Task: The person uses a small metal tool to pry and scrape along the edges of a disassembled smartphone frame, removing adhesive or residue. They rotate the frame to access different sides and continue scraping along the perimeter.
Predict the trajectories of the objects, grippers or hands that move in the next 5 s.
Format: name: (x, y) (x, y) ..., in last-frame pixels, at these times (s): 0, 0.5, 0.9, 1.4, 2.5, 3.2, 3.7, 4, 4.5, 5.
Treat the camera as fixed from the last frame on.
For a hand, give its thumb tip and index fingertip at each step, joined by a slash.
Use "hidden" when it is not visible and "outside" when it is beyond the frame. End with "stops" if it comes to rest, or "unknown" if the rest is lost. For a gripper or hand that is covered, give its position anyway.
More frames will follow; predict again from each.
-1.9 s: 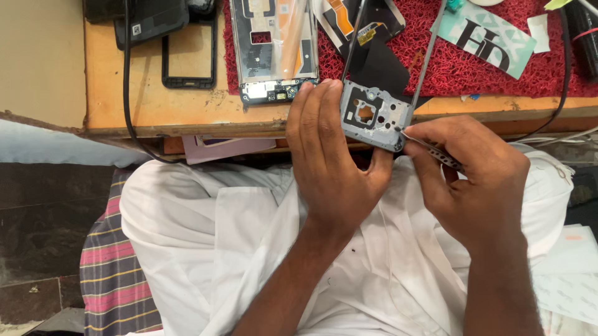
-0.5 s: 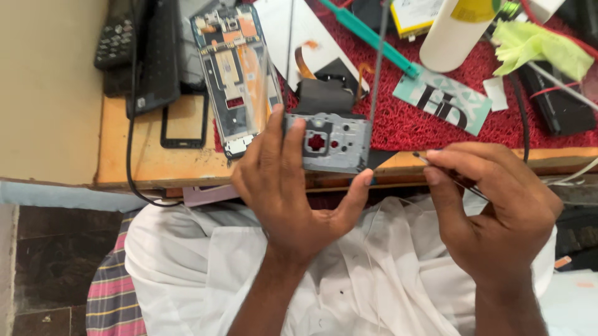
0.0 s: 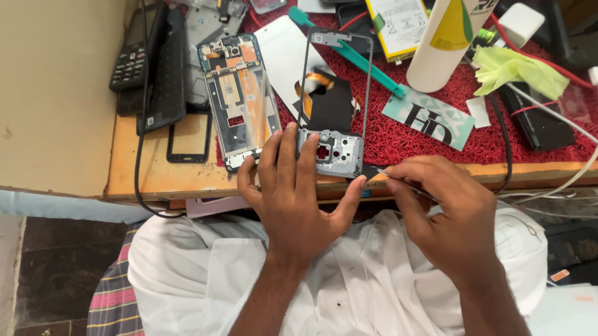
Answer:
gray smartphone frame with black film: (335, 103) (344, 100) (346, 99) (345, 98) (346, 100) (346, 104) stops
metal tweezers: (411, 187) (372, 178) (375, 171) stops
left hand: (357, 180)/(310, 138) (361, 183)/(319, 140) (365, 180)/(321, 139) stops
right hand: (388, 180)/(393, 170) (384, 184)/(378, 171) (390, 184)/(378, 166) (387, 179)/(379, 160) (388, 170)/(378, 156) (386, 172)/(383, 165) (382, 177)/(379, 166) (389, 172)/(382, 163) stops

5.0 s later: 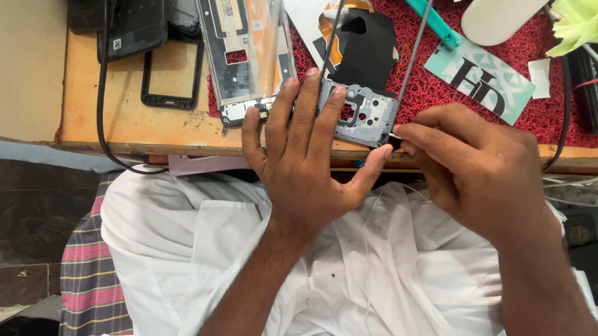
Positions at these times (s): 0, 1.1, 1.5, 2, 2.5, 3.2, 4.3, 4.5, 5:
metal tweezers: (397, 137) (426, 147) (428, 148) (424, 148) (401, 143) (417, 157) (424, 154) (416, 149) (405, 139)
right hand: (409, 145)/(404, 128) (398, 152)/(413, 131) (403, 157)/(408, 129) (406, 154)/(408, 135) (405, 149)/(409, 135) (400, 156)/(401, 139) (401, 152)/(412, 133) (407, 151)/(413, 140) (412, 147)/(411, 131)

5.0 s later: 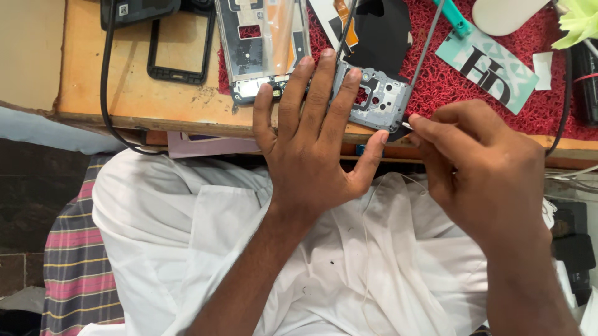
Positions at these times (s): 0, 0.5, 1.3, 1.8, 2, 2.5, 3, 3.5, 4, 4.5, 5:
metal tweezers: (409, 127) (407, 135) (401, 135) (399, 135) (412, 132) (406, 137) (434, 152) (426, 157) (429, 152) (436, 145) (407, 137)
right hand: (416, 136)/(416, 119) (406, 144)/(409, 125) (409, 138)/(413, 131) (409, 144)/(406, 130) (411, 136)/(413, 124) (412, 147)/(410, 131) (406, 137)/(416, 128) (411, 144)/(413, 131) (404, 147)/(414, 131) (412, 135)/(418, 123) (415, 142)/(416, 132)

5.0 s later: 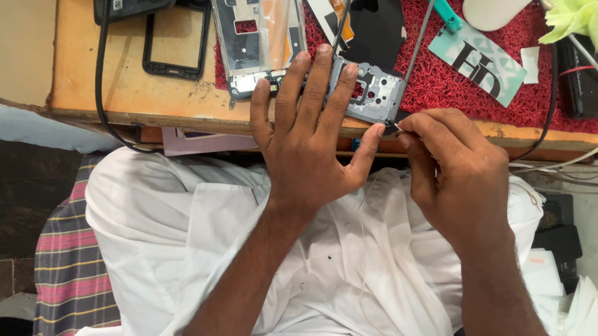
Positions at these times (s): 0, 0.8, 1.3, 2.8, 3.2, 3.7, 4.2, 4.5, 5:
metal tweezers: (402, 132) (402, 129) (402, 127) (404, 131) (402, 131) (400, 131) (399, 134) (419, 158) (422, 154)

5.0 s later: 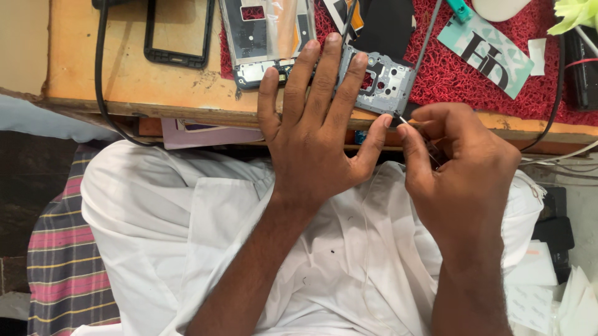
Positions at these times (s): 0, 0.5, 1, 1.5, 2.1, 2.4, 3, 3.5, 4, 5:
gray smartphone frame with black film: (387, 37) (397, 9) (429, 5) (472, 6) hidden hidden hidden hidden (391, 285) outside
metal tweezers: (427, 147) (405, 128) (423, 115) (446, 117) (448, 128) (429, 167) (495, 53) hidden hidden hidden
left hand: (385, 116)/(358, 57) (373, 117)/(352, 59) (387, 123)/(328, 51) (337, 137)/(265, 60) (322, 241)/(334, 221) (343, 241)/(348, 215) (342, 171)/(359, 178) (345, 227)/(337, 228) (327, 262)/(324, 265) (362, 245)/(360, 275)
right hand: (404, 129)/(417, 121) (407, 135)/(405, 126) (424, 123)/(425, 111) (455, 119)/(445, 111) (477, 43)/(445, 40) (432, 149)/(434, 138) (500, 55)/(508, 42) (422, 264)/(419, 249) (420, 299)/(412, 289) (387, 254)/(404, 248)

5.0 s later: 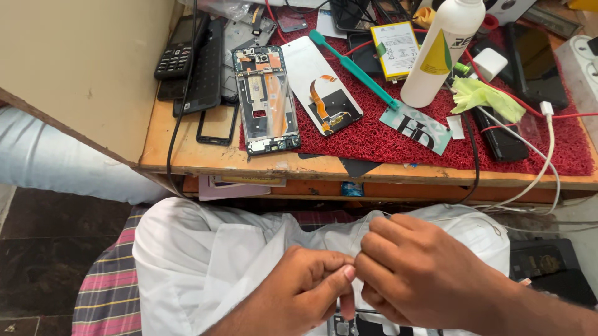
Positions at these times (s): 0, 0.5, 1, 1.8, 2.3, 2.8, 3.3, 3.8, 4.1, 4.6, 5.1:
gray smartphone frame with black film: (383, 327) (383, 327) (383, 327) (383, 327) (387, 330) outside (414, 257) (289, 214) (244, 204) (202, 237) (165, 262)
metal tweezers: hidden hidden hidden hidden hidden hidden hidden (371, 231) (374, 231) (328, 280) (320, 290)
left hand: (350, 275)/(352, 304) (305, 261)/(324, 278) (339, 280)/(342, 306) (334, 284)/(348, 281) (398, 286)/(406, 271) (331, 333)/(325, 309) (278, 295)/(316, 218) (229, 248)/(318, 180) (190, 259)/(263, 164) (157, 321)/(230, 177) (301, 273)/(191, 193)
right hand: (372, 283)/(383, 275) (466, 208)/(457, 195) (360, 292)/(374, 282) (408, 282)/(395, 254) (375, 297)/(371, 272) (418, 327)/(421, 304) (406, 294)/(399, 286) (341, 232)/(347, 224) (350, 235)/(345, 217) (330, 309)/(335, 269) (318, 314)/(318, 273)

